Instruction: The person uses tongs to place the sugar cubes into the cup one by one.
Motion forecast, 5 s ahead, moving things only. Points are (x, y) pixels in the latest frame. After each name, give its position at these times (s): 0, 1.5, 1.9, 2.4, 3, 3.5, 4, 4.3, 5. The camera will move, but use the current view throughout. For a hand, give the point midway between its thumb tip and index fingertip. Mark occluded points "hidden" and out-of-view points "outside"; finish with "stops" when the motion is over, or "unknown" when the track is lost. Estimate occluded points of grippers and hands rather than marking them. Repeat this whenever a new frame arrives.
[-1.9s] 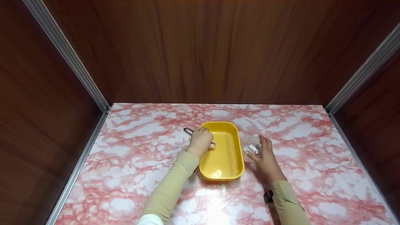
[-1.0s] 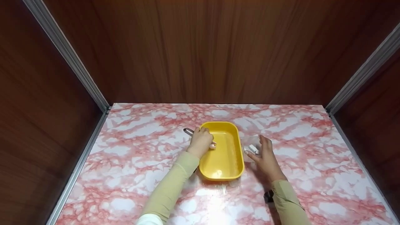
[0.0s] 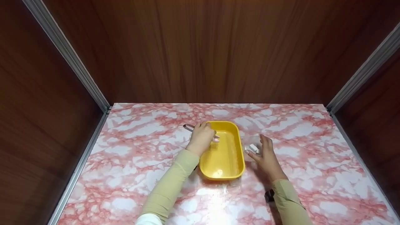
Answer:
metal tongs: (201, 133) (218, 132) (224, 133) (229, 134) (233, 135) stops
white sugar cube: (216, 139) (235, 138) (242, 139) (246, 141) (250, 142) (251, 143) (252, 145) (252, 147) hidden
left hand: (215, 135) (231, 133) (238, 134) (243, 136) (247, 135) stops

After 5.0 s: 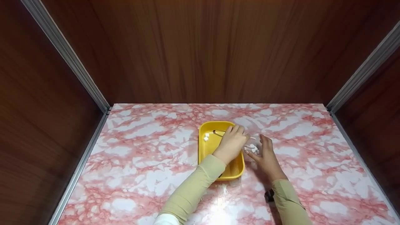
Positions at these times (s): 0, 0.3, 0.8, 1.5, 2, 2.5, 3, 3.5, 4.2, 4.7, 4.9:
metal tongs: (234, 137) (229, 134) (221, 132) (205, 131) (199, 132) (194, 132) (195, 131) (198, 133) stops
left hand: (248, 137) (243, 135) (235, 132) (219, 131) (213, 132) (209, 132) (210, 133) (211, 131) (212, 133) (215, 137) (213, 135)

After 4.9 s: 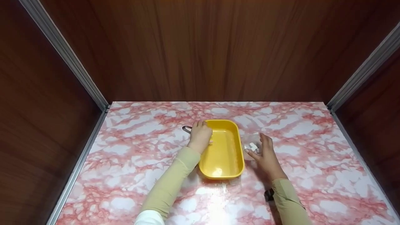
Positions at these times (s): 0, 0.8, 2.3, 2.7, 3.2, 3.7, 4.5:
metal tongs: (198, 134) (199, 135) (198, 134) (199, 134) (199, 134) (199, 135) (206, 133)
white sugar cube: hidden hidden hidden hidden (213, 140) (213, 141) (222, 138)
left hand: (212, 133) (214, 135) (213, 133) (213, 135) (213, 135) (214, 136) (220, 134)

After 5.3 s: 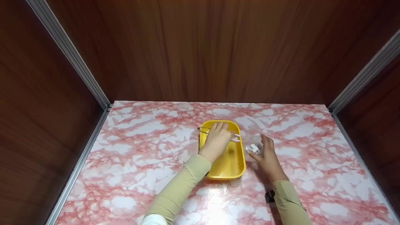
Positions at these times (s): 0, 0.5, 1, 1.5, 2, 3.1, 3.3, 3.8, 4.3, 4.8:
metal tongs: (219, 133) (227, 134) (234, 137) (234, 138) (235, 138) (234, 137) (231, 135) (217, 131) (204, 127) (198, 125)
white sugar cube: (236, 138) (244, 139) (251, 143) (251, 145) (252, 146) hidden hidden hidden hidden hidden
left hand: (232, 134) (240, 135) (248, 138) (248, 138) (249, 139) (248, 137) (245, 136) (230, 132) (218, 128) (211, 128)

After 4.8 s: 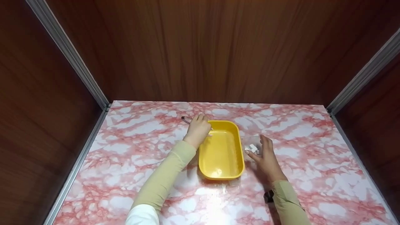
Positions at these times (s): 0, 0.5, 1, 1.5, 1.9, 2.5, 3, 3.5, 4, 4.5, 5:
metal tongs: (197, 125) (198, 125) (200, 126) (201, 127) (200, 128) (200, 128) (200, 130) (202, 130) (207, 129) (214, 130) (224, 131)
white sugar cube: hidden hidden hidden hidden hidden hidden (212, 138) (216, 138) (222, 136) (230, 135) (242, 137)
left hand: (211, 128) (210, 125) (211, 126) (213, 127) (212, 128) (211, 128) (213, 130) (216, 131) (221, 130) (227, 130) (238, 132)

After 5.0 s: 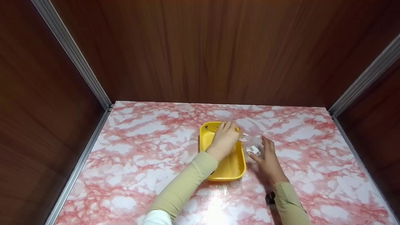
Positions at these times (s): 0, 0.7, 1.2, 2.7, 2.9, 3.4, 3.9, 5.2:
metal tongs: (226, 133) (235, 134) (237, 137) (240, 139) (237, 139) (224, 141) (210, 143) (172, 157)
white sugar cube: (244, 138) (252, 140) (254, 144) hidden hidden hidden hidden hidden
left hand: (240, 133) (251, 134) (252, 138) (253, 139) (251, 137) (240, 138) (219, 141) (185, 151)

